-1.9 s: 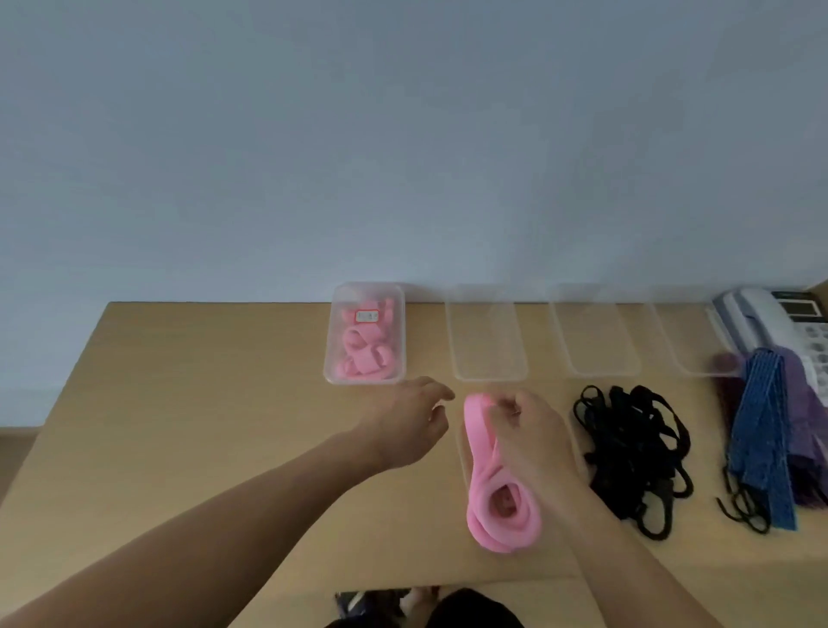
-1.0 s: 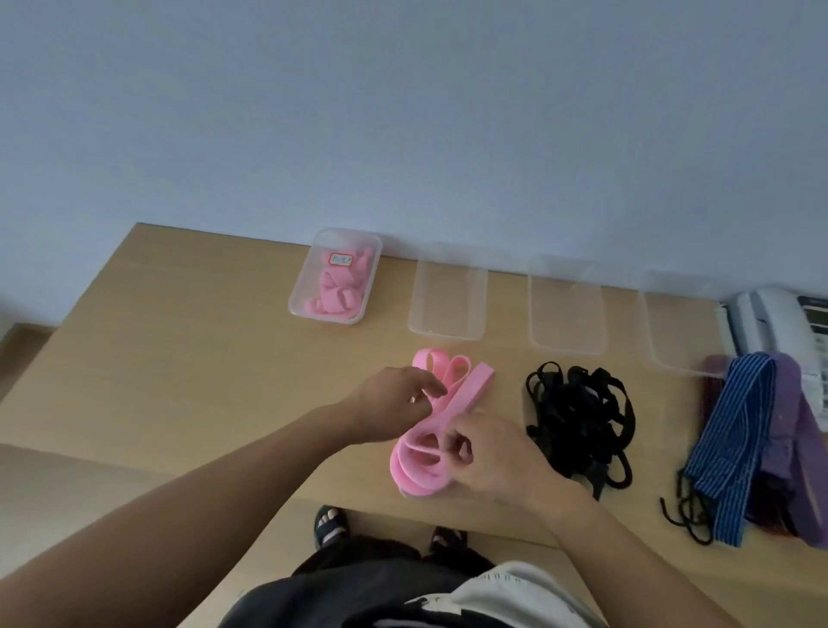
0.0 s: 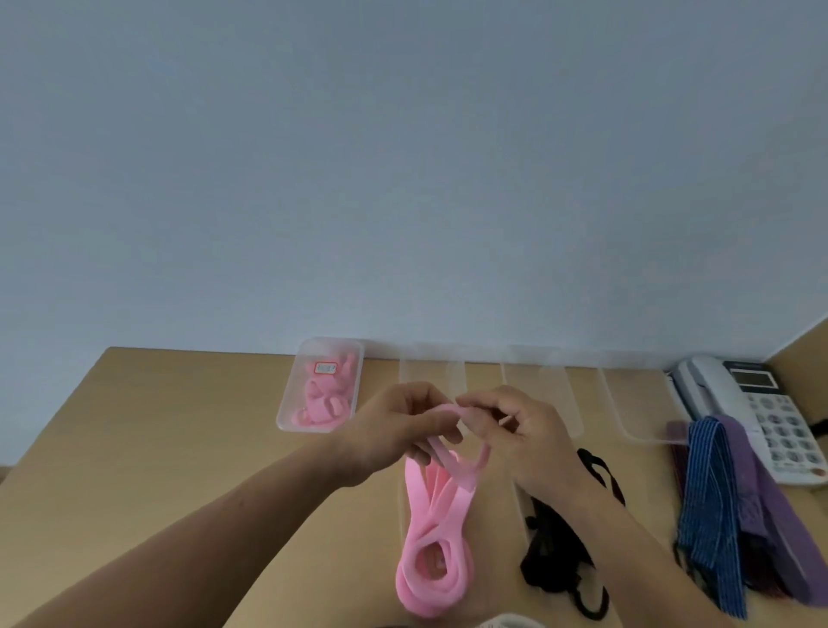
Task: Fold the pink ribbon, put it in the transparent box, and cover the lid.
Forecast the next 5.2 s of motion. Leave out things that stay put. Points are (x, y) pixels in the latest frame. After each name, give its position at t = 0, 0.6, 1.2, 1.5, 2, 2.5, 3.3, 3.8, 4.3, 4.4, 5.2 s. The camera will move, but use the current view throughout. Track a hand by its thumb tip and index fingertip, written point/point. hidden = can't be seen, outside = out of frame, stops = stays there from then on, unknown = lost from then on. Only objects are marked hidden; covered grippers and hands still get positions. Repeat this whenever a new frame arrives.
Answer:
pink figure-eight elastic band: (452, 479) (447, 498) (449, 494) (448, 485) (446, 485) (446, 486) (457, 484) (455, 478) (451, 475) (453, 473) (458, 454)
left hand: (455, 412)/(454, 425) (452, 442)/(442, 454) (450, 427)/(450, 436) (452, 434)/(448, 417) (450, 438)/(445, 437) (450, 443)/(448, 432) (464, 439)/(457, 434) (465, 441)/(456, 419) (461, 428)/(452, 423) (461, 423)/(455, 422) (455, 445)/(447, 437)
right hand: (468, 407)/(456, 401) (460, 430)/(457, 426) (460, 430)/(460, 426) (458, 433)/(455, 419) (459, 439)/(458, 429) (459, 452)/(459, 429) (463, 441)/(469, 432) (467, 427)/(466, 417) (461, 428)/(460, 415) (460, 431)/(460, 415) (462, 437)/(468, 412)

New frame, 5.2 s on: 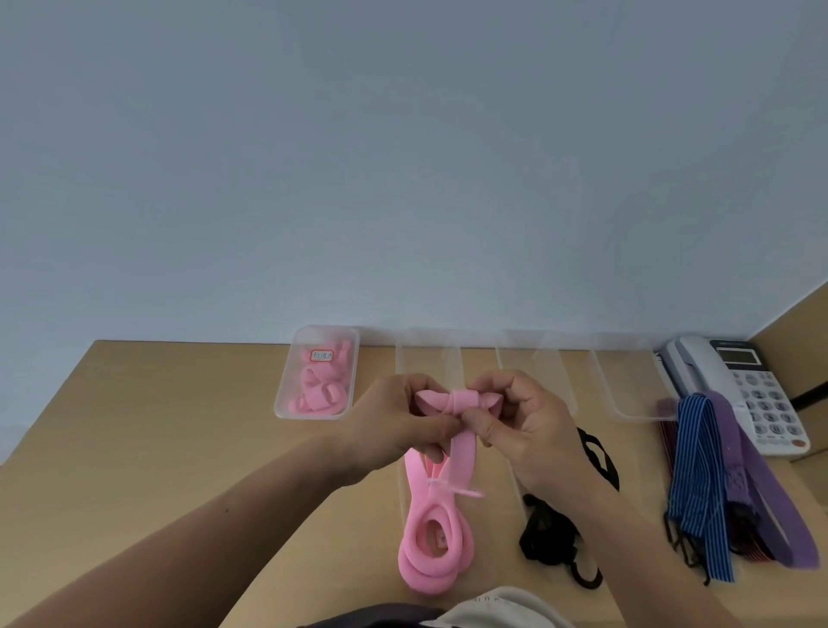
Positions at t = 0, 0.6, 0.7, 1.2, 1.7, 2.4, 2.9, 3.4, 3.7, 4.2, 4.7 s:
pink figure-eight elastic band: (461, 434) (465, 434) (464, 432) (461, 439) (455, 425) (458, 425) (449, 428) (440, 431) (435, 426) (416, 420) (409, 416)
left hand: (457, 425)/(449, 418) (467, 416)/(459, 401) (464, 423)/(458, 402) (460, 408)/(456, 403) (459, 420)/(450, 380) (452, 413)/(447, 394) (446, 421)/(444, 405) (435, 426)/(438, 390) (433, 427)/(435, 408) (414, 430)/(417, 392) (403, 421)/(400, 399)
right hand: (464, 417)/(469, 392) (472, 403)/(468, 399) (470, 409)/(467, 400) (460, 429)/(468, 396) (465, 393)/(467, 389) (473, 391)/(460, 394) (458, 426)/(459, 394) (450, 414)/(447, 401) (432, 425)/(441, 396) (419, 409)/(421, 399) (403, 442)/(409, 398)

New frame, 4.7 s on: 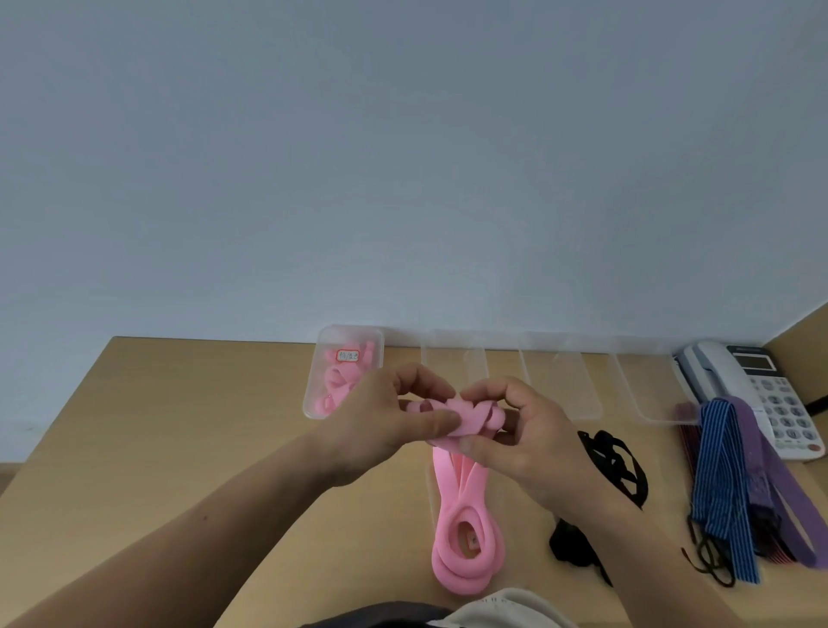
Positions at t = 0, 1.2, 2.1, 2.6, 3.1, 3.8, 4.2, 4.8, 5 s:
pink figure-eight elastic band: (466, 420) (460, 364) (443, 363) (447, 362) stops
thicker pink figure-eight elastic band: (463, 505) (463, 505) (463, 505) (463, 505) (463, 505) (462, 510) (470, 508) (488, 493) (481, 492)
left hand: (458, 424)/(450, 402) (449, 366)/(447, 363) (423, 386)/(418, 353) (430, 380)/(430, 347) (441, 392)/(448, 377) (456, 499)/(469, 480) (463, 508)/(483, 463) (498, 421)/(513, 424) (488, 425)/(500, 431)
right hand: (457, 445)/(463, 402) (460, 379)/(464, 360) (453, 375)/(464, 367) (459, 383)/(458, 366) (477, 396)/(471, 397) (484, 534)/(498, 528) (505, 472)/(505, 465) (533, 401)/(519, 426) (528, 404)/(514, 439)

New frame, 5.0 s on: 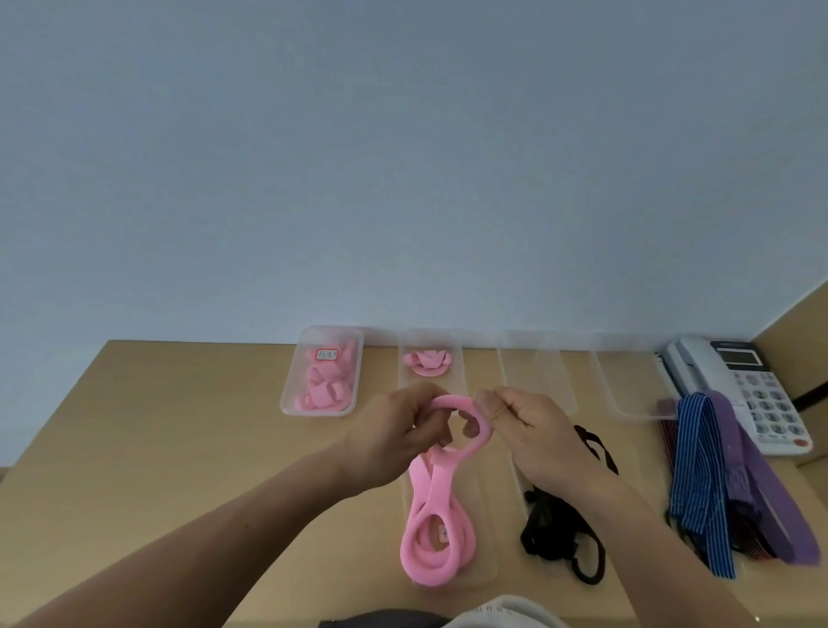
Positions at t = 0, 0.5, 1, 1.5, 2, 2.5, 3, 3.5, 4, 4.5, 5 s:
thicker pink figure-eight elastic band: (441, 482) (442, 485) (449, 476) (447, 472) (451, 467) (448, 472) (449, 472) (455, 471) (457, 464) (461, 449) (458, 451)
left hand: (441, 413)/(452, 419) (454, 395)/(453, 417) (463, 417)/(456, 417) (448, 414)/(449, 407) (452, 417)/(448, 414) (459, 426)/(448, 416) (454, 432)/(447, 415) (462, 433)/(458, 421) (471, 420)/(470, 405) (461, 426)/(459, 411) (467, 427)/(459, 394)
right hand: (476, 392)/(464, 426) (463, 411)/(463, 412) (461, 419)/(467, 415) (455, 415)/(464, 402) (463, 416)/(468, 399) (455, 427)/(461, 419) (458, 424)/(455, 412) (460, 436)/(462, 413) (464, 416)/(472, 411) (461, 433)/(476, 409) (473, 412)/(469, 410)

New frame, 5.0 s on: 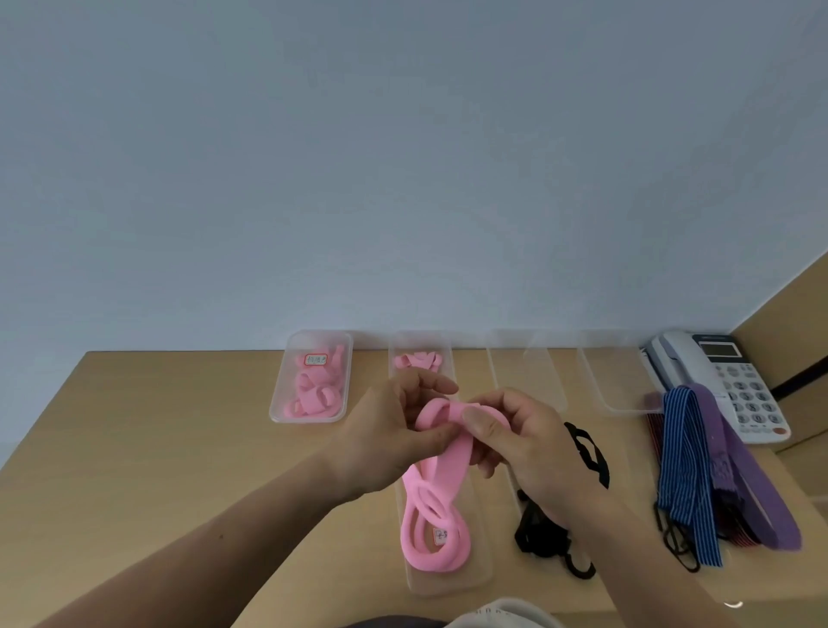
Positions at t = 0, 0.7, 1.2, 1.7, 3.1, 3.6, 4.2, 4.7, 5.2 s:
left hand: (461, 430)/(451, 397) (455, 424)/(451, 407) (456, 434)/(457, 420) (455, 412)/(446, 409) (459, 449)/(453, 405) (455, 430)/(453, 419) (459, 467)/(456, 444) (465, 455)/(462, 426) (447, 450)/(461, 423)
right hand: (466, 415)/(462, 413) (459, 433)/(463, 406) (455, 421)/(465, 401) (455, 434)/(462, 402) (471, 421)/(463, 407) (459, 453)/(466, 408) (462, 444)/(464, 421) (460, 466)/(465, 414) (467, 429)/(458, 412)

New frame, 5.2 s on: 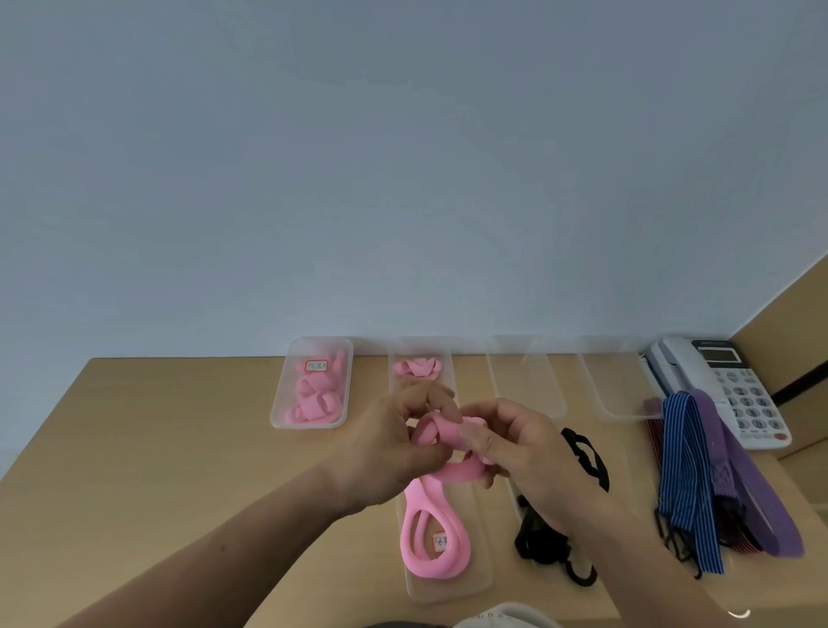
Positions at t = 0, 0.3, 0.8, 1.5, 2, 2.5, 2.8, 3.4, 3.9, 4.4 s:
thicker pink figure-eight elastic band: (453, 444) (460, 435) (468, 423) (444, 441) (403, 440) (421, 392) (420, 384) (417, 384) (425, 383) (428, 382)
left hand: (445, 455)/(459, 428) (437, 437)/(452, 407) (456, 423)/(457, 408) (440, 428)/(447, 425) (399, 422)/(405, 432) (388, 380)/(396, 371) (397, 384)/(394, 359) (401, 391)/(399, 373) (406, 398)/(406, 389) (411, 389)/(410, 391)
right hand: (465, 434)/(456, 418) (460, 439)/(463, 413) (479, 412)/(476, 401) (444, 443)/(449, 416) (406, 461)/(407, 422) (430, 399)/(433, 386) (436, 396)/(431, 377) (427, 398)/(430, 382) (433, 385)/(434, 376) (437, 397)/(435, 373)

